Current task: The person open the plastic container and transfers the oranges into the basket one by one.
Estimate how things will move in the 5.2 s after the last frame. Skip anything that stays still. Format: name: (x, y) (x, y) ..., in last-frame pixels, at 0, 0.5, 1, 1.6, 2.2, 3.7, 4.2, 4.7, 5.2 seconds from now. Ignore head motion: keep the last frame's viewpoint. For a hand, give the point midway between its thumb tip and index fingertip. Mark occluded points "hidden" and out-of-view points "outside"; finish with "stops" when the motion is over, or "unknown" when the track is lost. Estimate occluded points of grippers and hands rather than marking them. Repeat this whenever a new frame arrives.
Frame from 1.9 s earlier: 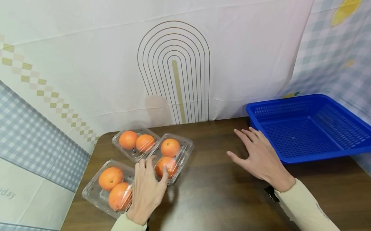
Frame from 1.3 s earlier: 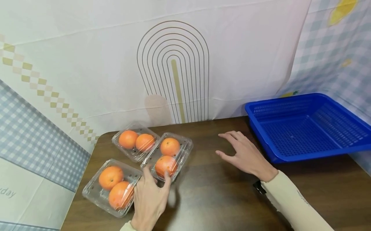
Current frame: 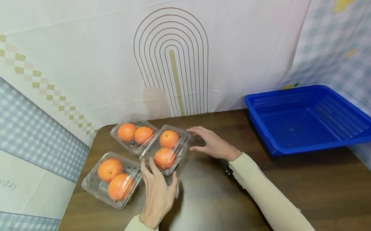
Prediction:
clear plastic clamshell container: (166, 150) (168, 149) (171, 146) (178, 143) (187, 141) (198, 136) (198, 135) stops
orange: (169, 139) (171, 138) (176, 138) (183, 135) (193, 134) (205, 131) stops
left hand: (164, 164) (165, 163) (167, 158) (171, 154) (180, 151) (186, 143) stops
right hand: (190, 139) (189, 141) (193, 141) (201, 139) (210, 140) (219, 136) stops

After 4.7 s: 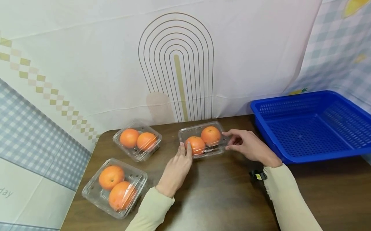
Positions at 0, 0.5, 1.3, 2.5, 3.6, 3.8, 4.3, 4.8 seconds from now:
clear plastic clamshell container: (203, 140) (203, 139) (206, 140) (208, 139) (210, 142) stops
orange: (211, 135) (211, 135) (214, 136) (218, 138) stops
right hand: (225, 141) (225, 142) (229, 143) (230, 135) (230, 117) (229, 115) (227, 115) (221, 127)

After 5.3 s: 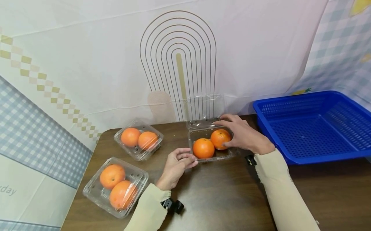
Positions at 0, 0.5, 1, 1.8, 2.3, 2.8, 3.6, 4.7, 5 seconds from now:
right hand: (220, 134) (216, 139) (217, 141) (217, 142) (218, 142) (218, 142) (218, 141) (219, 140) (221, 138)

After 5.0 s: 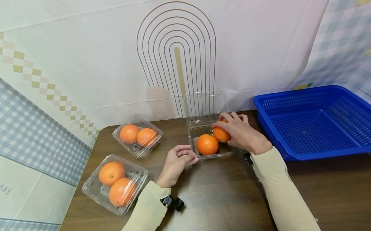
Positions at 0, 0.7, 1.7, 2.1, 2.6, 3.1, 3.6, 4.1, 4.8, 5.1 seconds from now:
orange: (223, 131) (225, 129) (228, 129) (230, 129) (234, 130) (236, 132) (239, 132) (244, 131) (253, 130) (258, 130)
right hand: (221, 135) (223, 133) (225, 134) (227, 134) (231, 133) (232, 137) (235, 136) (240, 135) (248, 133) (253, 133)

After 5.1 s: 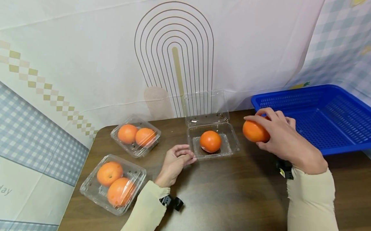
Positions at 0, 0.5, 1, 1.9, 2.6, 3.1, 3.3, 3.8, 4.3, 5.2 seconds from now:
orange: (256, 130) (262, 129) (269, 129) (284, 129) (291, 131) (295, 133) (295, 133) (296, 134) (296, 136) (293, 138)
right hand: (251, 132) (257, 131) (264, 131) (279, 130) (286, 130) (288, 131) (289, 131) (291, 132) (292, 134) (292, 136)

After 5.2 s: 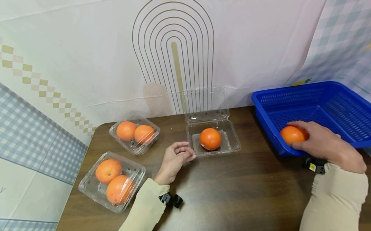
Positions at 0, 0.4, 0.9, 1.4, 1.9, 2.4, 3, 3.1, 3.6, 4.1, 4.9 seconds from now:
right hand: (292, 134) (290, 136) (289, 136) (288, 133) (282, 125) (275, 121) (265, 121) (264, 121) (259, 120) (251, 121) (239, 122)

